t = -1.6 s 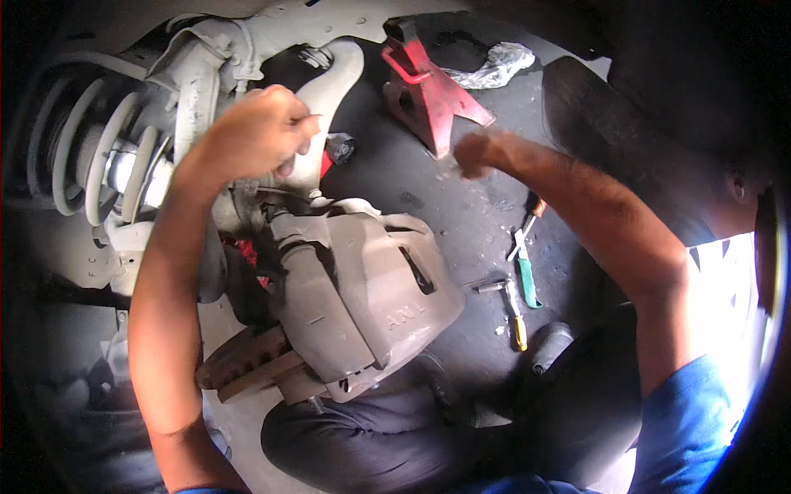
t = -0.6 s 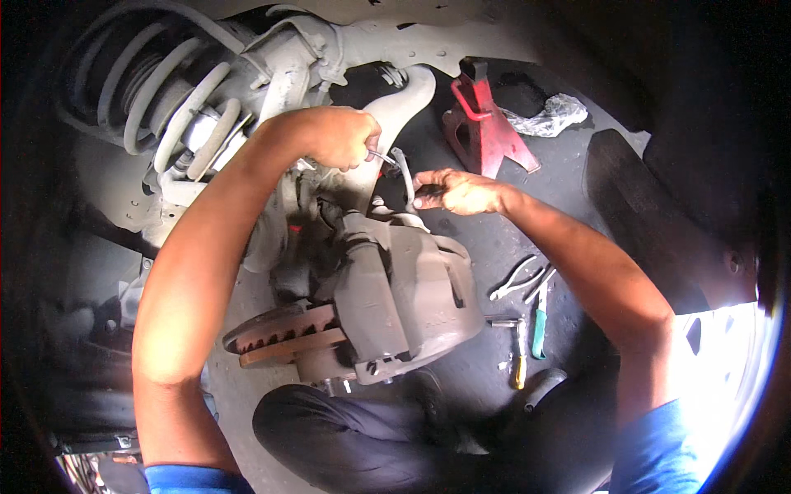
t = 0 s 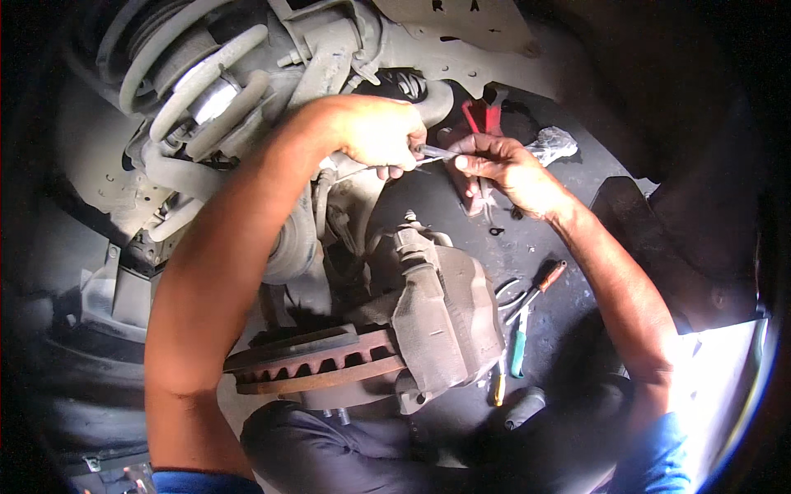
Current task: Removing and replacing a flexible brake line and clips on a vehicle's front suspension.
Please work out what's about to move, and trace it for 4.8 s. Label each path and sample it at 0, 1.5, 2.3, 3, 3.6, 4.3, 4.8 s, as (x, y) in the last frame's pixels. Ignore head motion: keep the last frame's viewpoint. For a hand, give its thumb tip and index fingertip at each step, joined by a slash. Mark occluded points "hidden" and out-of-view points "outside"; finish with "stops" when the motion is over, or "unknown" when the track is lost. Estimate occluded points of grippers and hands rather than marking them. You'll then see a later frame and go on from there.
grey flexible line with metal bracket: (487, 201) (426, 170) (423, 158) (409, 184) (413, 194) (412, 196) (405, 193)
thin black cable with exposed wire ends: (420, 158) (381, 166) stops
left hand: (402, 164)/(406, 163) (400, 167)/(397, 161) (400, 164)/(397, 162) (396, 155)/(392, 149) (397, 161)/(392, 154) (395, 157)/(394, 152) (400, 153)/(398, 154)
right hand: (456, 160)/(446, 157) (437, 178)/(429, 155) (438, 160)/(422, 142) (425, 153)/(417, 148) (412, 152)/(411, 157) (420, 151)/(410, 155) (419, 155)/(410, 154)

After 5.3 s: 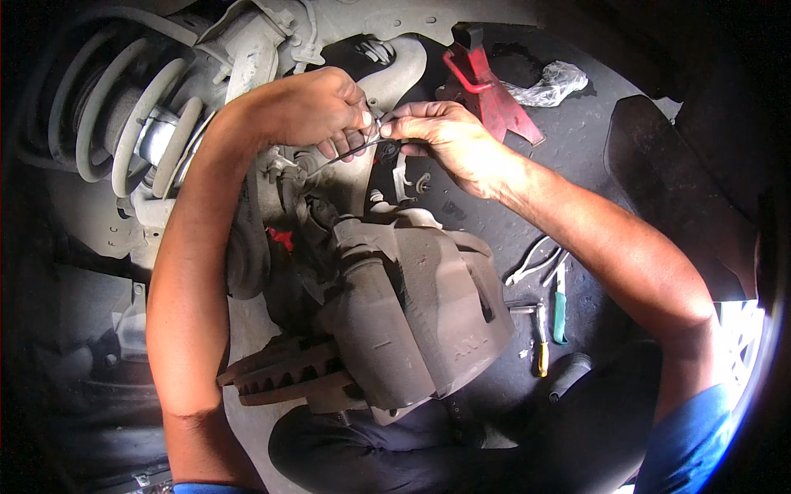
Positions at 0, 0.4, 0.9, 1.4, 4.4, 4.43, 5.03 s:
grey flexible line with metal bracket: (399, 173) (400, 170) (406, 167) (400, 170) hidden hidden (413, 160)
thin black cable with exposed wire ends: (358, 148) (355, 147) (356, 146) (354, 147) hidden hidden (345, 130)
left hand: (368, 121)/(362, 133) (367, 131)/(366, 129) (364, 130)/(365, 128) (368, 138)/(365, 132) (365, 130)/(360, 116) (366, 129)/(361, 116) (357, 128)/(356, 117)

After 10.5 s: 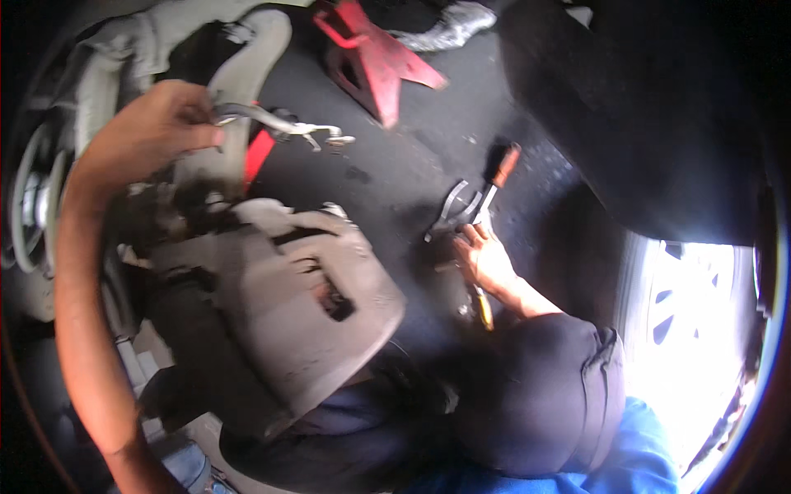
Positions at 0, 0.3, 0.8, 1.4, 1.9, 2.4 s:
silver metal pliers: (452, 214) (445, 223) (429, 184) (266, 110) (256, 73) (251, 87)
grey flexible line with metal bracket: (287, 126) (289, 138) (286, 118) (284, 148) (301, 122) (288, 143)
thin black cable with exposed wire ends: (220, 122) (231, 116) (227, 120) (211, 129) (218, 98) (205, 110)
left hand: (222, 136)/(216, 117) (220, 133)/(219, 122) (209, 132)/(224, 120) (213, 121)/(223, 125) (213, 102)/(218, 95) (203, 95)/(202, 93)
right hand: (464, 254)/(458, 239) (454, 229)/(439, 211) (438, 166)/(428, 170) (251, 124)/(255, 122) (233, 86)/(241, 92) (217, 96)/(228, 95)

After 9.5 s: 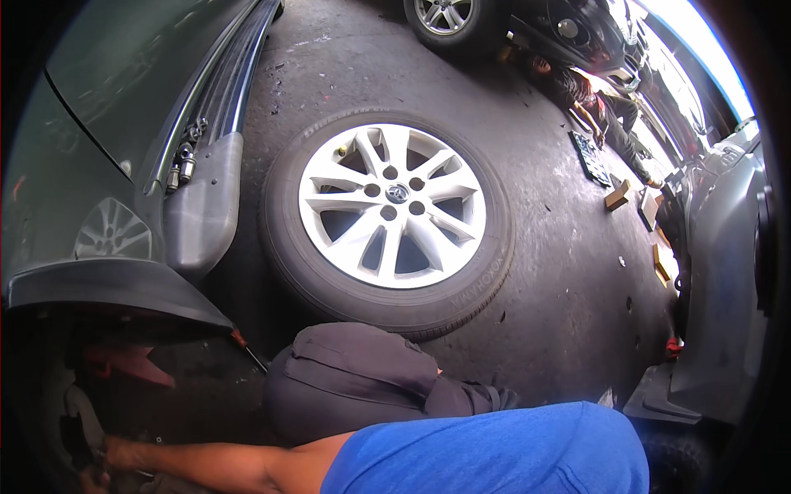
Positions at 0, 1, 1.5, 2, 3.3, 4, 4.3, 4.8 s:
right hand: (95, 450)/(108, 460) (100, 449)/(106, 453) (100, 448)/(104, 452) (114, 472)/(114, 475) (109, 457)/(109, 456) (107, 463)/(101, 457) (112, 469)/(98, 456) (115, 466)/(100, 452)

